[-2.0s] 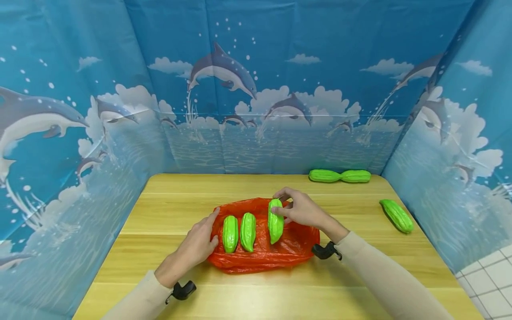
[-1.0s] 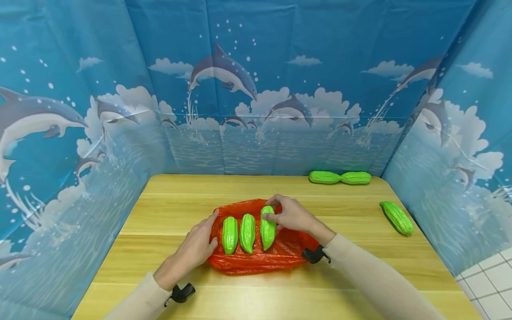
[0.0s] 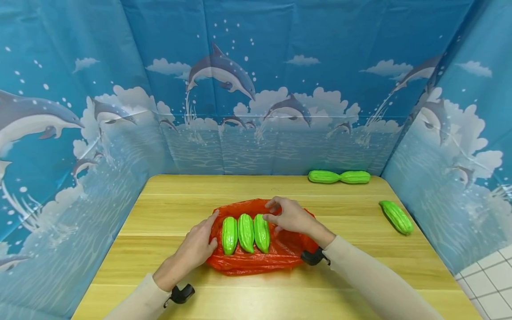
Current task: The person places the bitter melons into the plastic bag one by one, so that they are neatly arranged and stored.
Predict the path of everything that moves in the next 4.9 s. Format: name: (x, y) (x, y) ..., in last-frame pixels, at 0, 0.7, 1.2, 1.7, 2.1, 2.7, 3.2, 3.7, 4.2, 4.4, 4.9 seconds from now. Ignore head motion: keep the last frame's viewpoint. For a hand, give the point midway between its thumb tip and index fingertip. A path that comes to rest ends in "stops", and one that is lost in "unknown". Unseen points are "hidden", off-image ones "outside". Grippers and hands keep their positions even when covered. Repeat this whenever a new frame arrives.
right hand: (272, 213) (282, 201) (293, 191) (309, 180) (318, 178) (326, 175) (327, 176) (327, 179) (327, 184) stops

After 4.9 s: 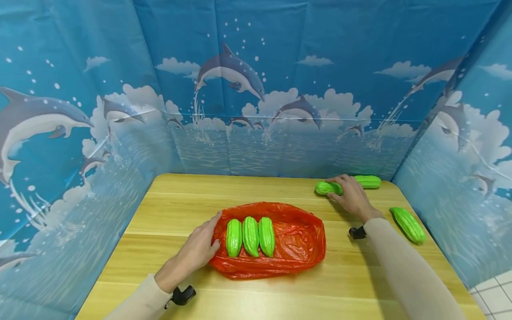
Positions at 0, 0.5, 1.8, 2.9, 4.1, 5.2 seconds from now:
green bitter melon: (330, 188) (328, 188) (328, 188) (324, 188) (317, 191) (312, 198)
right hand: (335, 188) (334, 188) (334, 188) (330, 189) (322, 191) (316, 199)

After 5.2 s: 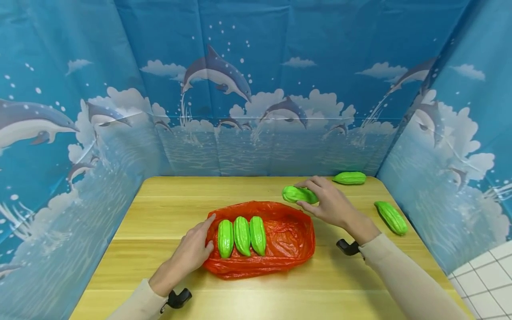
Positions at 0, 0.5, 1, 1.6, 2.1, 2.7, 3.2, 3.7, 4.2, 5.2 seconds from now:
green bitter melon: (300, 196) (297, 198) (291, 203) (284, 207) (282, 213) (282, 218) (280, 221) (277, 227) (276, 231) (274, 236)
right hand: (304, 196) (300, 199) (295, 203) (286, 204) (283, 203) (283, 206) (282, 209) (280, 214) (280, 218) (286, 212)

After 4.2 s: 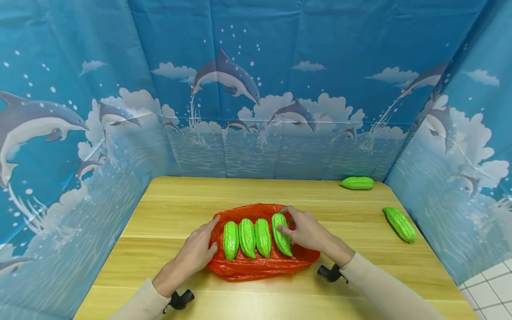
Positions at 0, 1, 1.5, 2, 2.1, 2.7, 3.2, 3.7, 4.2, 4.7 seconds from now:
green bitter melon: (358, 183) (358, 183) (358, 183) (358, 183) (358, 183) (358, 183) (356, 182) (355, 183) (354, 190) (351, 194)
right hand: (286, 221) (292, 215) (304, 205) (325, 192) (329, 189) (351, 181) (360, 182) (358, 183) (355, 189) (353, 193)

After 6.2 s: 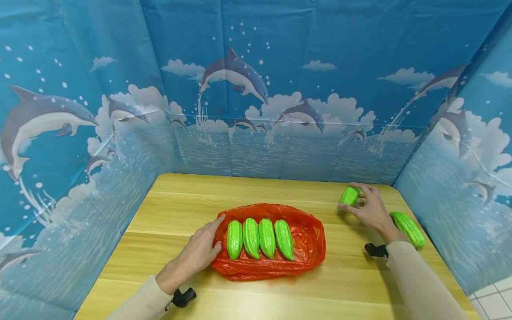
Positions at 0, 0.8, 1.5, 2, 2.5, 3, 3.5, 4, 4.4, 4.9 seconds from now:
green bitter melon: (350, 196) (339, 196) (334, 198) (328, 200) (318, 202) (308, 206) (298, 211) (289, 214) (281, 219) (271, 224)
right hand: (352, 194) (342, 195) (336, 198) (332, 199) (322, 201) (311, 208) (300, 213) (292, 217) (283, 222) (273, 228)

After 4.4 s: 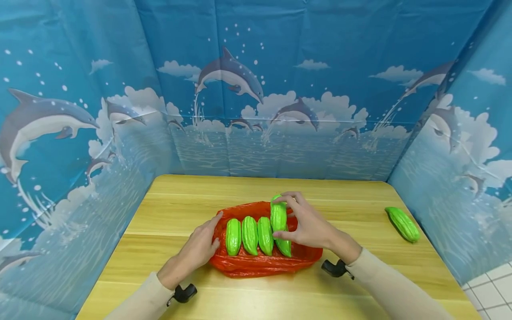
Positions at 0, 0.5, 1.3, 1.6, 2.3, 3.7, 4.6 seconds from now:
green bitter melon: (278, 216) (268, 221) (261, 228) stops
right hand: (280, 219) (271, 225) (263, 229) (261, 229) (263, 229) (299, 206) (345, 195)

